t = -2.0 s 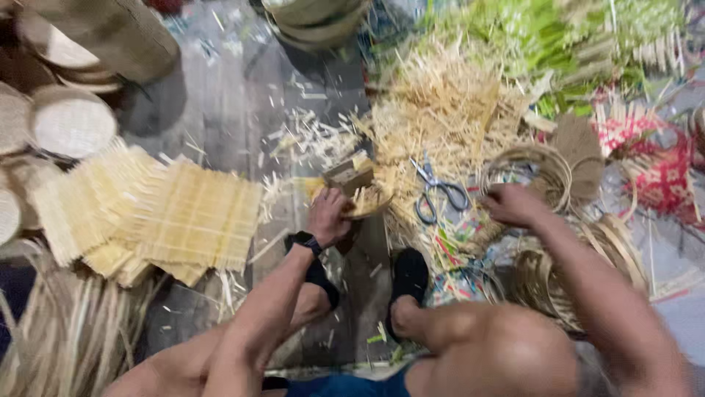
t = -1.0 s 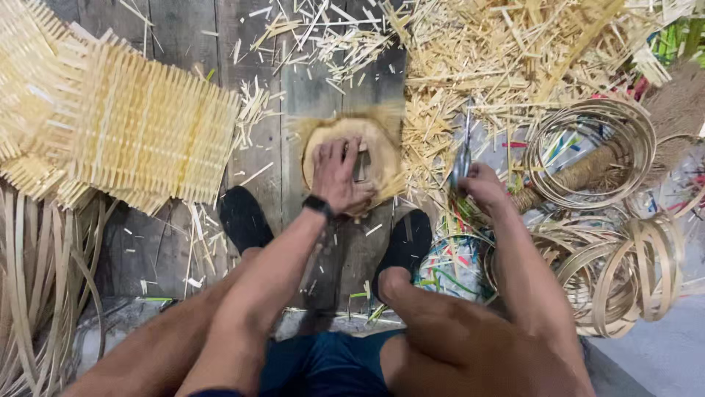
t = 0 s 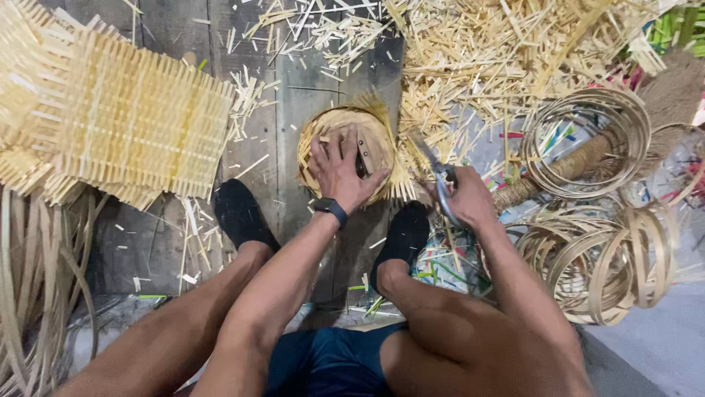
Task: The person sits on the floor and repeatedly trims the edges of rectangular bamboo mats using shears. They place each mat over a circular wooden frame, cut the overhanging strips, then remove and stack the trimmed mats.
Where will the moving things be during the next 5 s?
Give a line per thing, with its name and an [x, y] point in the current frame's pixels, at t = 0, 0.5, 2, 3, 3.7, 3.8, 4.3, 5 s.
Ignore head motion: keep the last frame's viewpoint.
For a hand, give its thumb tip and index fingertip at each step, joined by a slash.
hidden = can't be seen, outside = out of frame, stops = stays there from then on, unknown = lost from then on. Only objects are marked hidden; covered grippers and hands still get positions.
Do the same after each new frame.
large metal shears: [437, 172] [430, 157] [416, 147] [418, 143] [423, 146] [418, 144] [419, 143] [413, 134]
round wooden mold with handle: [348, 152] [356, 157] [362, 166] [355, 160] stops
round woven bamboo tray: [348, 152] [356, 158] [361, 166] [354, 160] stops
left hand: [383, 173]/[350, 126] [386, 182]/[370, 134] [366, 199]/[370, 140] [362, 185]/[348, 129] [350, 192]/[375, 146] [346, 196]/[374, 147] [366, 191]/[345, 128] [375, 192]/[371, 133]
right hand: [427, 185]/[447, 176] [429, 169]/[454, 158] [433, 165]/[450, 152] [445, 165]/[450, 149] [430, 160]/[448, 146] [428, 156]/[441, 145] [435, 155]/[446, 142] [431, 155]/[444, 139]

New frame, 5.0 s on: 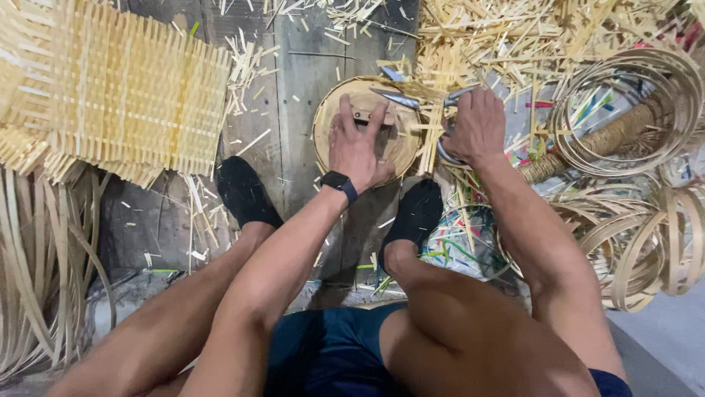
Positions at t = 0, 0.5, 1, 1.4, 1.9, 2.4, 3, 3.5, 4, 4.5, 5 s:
large metal shears: [433, 101] [432, 100] [497, 96] stops
round wooden mold with handle: [367, 131] [367, 133] [368, 137] [377, 151] [376, 146] [377, 142] [370, 120] [399, 133] [416, 142] [461, 141] [461, 147]
round woven bamboo tray: [367, 131] [367, 133] [368, 137] [379, 150] [377, 145] [377, 142] [370, 120] [392, 118] [363, 109] [335, 107] outside
left hand: [389, 166]/[386, 100] [369, 178]/[397, 123] [376, 111]/[348, 71] [382, 96]/[376, 94] [336, 94]/[331, 97] [331, 119]/[324, 116] [339, 147]/[346, 146] [364, 129]/[363, 105] [329, 89]/[332, 83] [380, 156]/[370, 124] [264, 25]/[269, 1]
right hand: [452, 125]/[468, 107] [448, 124]/[466, 107] [495, 113]/[507, 117] [415, 137]/[420, 133] [419, 152]/[425, 153] [424, 150]/[423, 154] [407, 148]/[413, 151] [390, 153]/[421, 118] [445, 161]/[434, 124] [491, 163]/[480, 134] [485, 167]/[479, 142]

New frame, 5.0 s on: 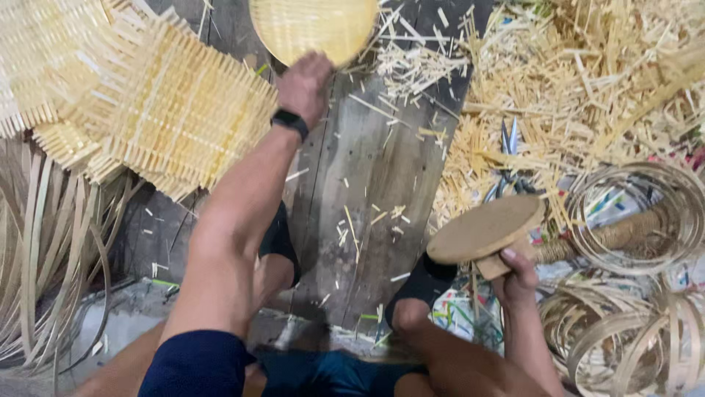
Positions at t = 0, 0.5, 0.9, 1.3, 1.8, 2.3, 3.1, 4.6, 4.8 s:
round wooden mold with handle: [486, 230] [449, 204] [400, 182] [396, 187] [396, 187] [396, 187] hidden hidden hidden
round woven bamboo tray: [313, 17] [294, 1] stops
woven bamboo mat: [182, 108] [182, 108] [182, 108] [195, 95] [190, 110] [221, 116] [407, 183] [394, 162] [394, 162]
left hand: [319, 83]/[328, 64] [380, 136]/[376, 126] [354, 158]/[348, 145] [200, 151]/[195, 162] [201, 164]/[203, 158] [204, 173]/[204, 174] [343, 179]/[339, 175] [313, 151]/[294, 133] [333, 150]/[316, 130]
right hand: [507, 255]/[502, 226] [484, 222]/[466, 191] [448, 201]/[431, 194] [440, 230]/[430, 229] [450, 230]/[437, 229] [495, 225]/[467, 218] [467, 207]/[460, 201] [635, 258]/[638, 252] [629, 272]/[627, 260]

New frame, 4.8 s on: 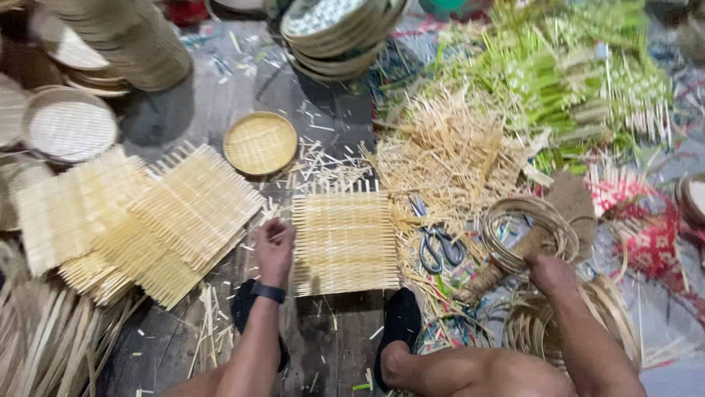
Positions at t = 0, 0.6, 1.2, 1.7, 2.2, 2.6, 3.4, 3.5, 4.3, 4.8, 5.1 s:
woven bamboo mat: [344, 240] [344, 240] [344, 240] [344, 240] [344, 240] [344, 240] [344, 240] [344, 240] [344, 240] [348, 226] [348, 221]
thin bamboo hoop: [527, 234] [420, 253] [337, 265] [330, 239] [339, 233] [339, 232] [339, 237] [340, 235] [341, 230] stops
left hand: [292, 227]/[278, 219] [398, 252]/[400, 231] [274, 211]/[270, 231] [262, 207]/[270, 227] [295, 232]/[291, 225] [299, 237]/[294, 233] [300, 240]/[295, 237] [300, 240]/[295, 237] [307, 210]/[300, 199] [331, 194]/[331, 188] [331, 193]/[329, 187]
right hand: [531, 268]/[526, 261] [436, 239]/[430, 229] [387, 194]/[403, 223] [403, 185]/[400, 208] [379, 226]/[384, 220] [380, 226]/[382, 221] [381, 227]/[385, 224] [380, 227]/[383, 225] [335, 263]/[346, 218] [320, 278]/[319, 240] [325, 267]/[319, 235]

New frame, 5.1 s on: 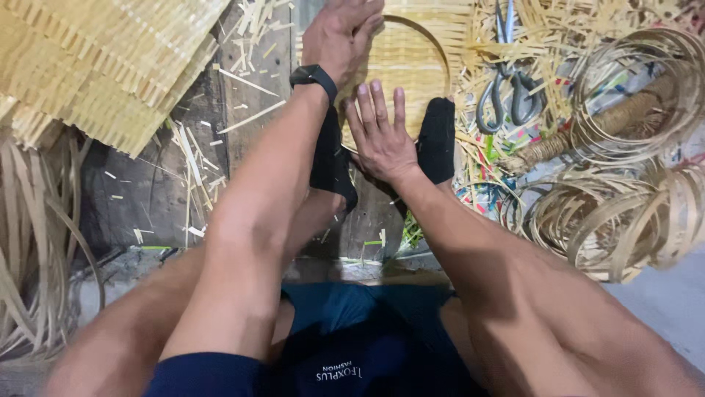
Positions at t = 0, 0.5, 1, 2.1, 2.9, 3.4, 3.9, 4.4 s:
large metal shears: [507, 75] [507, 75] [507, 75] [507, 75] [505, 119] [547, 60] [490, 126] [481, 98]
round wooden mold with handle: hidden hidden hidden hidden [376, 105] [382, 114] [399, 102] [395, 107]
woven bamboo mat: [391, 68] [386, 90] [378, 96] [363, 72] [360, 106] [363, 117] [381, 104] [383, 109]
thin bamboo hoop: [388, 82] [392, 87] [386, 92] [376, 81] [376, 106] [381, 114] [399, 102] [395, 107]
left hand: [378, 19]/[376, 3] [391, 2]/[385, 4] [383, 2]/[375, 17] [381, 53]/[355, 33] [407, 125]/[344, 79] [407, 133]/[359, 75] [420, 126]/[393, 57] [409, 143]/[407, 72]
right hand: [354, 138]/[351, 95] [413, 22]/[412, 4] [427, 9]/[428, 26] [586, 25]/[606, 27] [516, 154]/[516, 143] [540, 80]/[553, 87] [479, 143]/[502, 124] [488, 117]/[508, 99]

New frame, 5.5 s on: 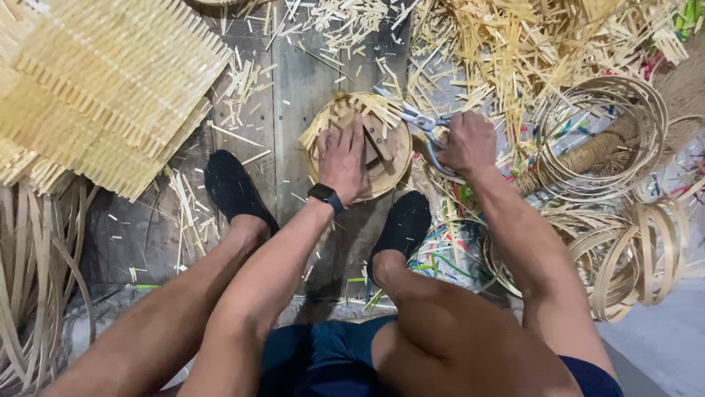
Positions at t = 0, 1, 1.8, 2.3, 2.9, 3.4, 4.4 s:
large metal shears: [425, 125] [433, 130] [419, 124] [429, 125] [422, 126] [422, 121] [411, 130]
left hand: [364, 172]/[354, 113] [378, 182]/[347, 117] [365, 189]/[359, 117] [365, 186]/[368, 120] [392, 173]/[370, 127] [373, 192]/[380, 138] [379, 154]/[342, 118]
right hand: [442, 141]/[457, 130] [444, 144]/[464, 133] [437, 137]/[450, 121] [443, 138]/[460, 129] [433, 142]/[456, 128] [435, 142]/[451, 127] [427, 149]/[442, 136]

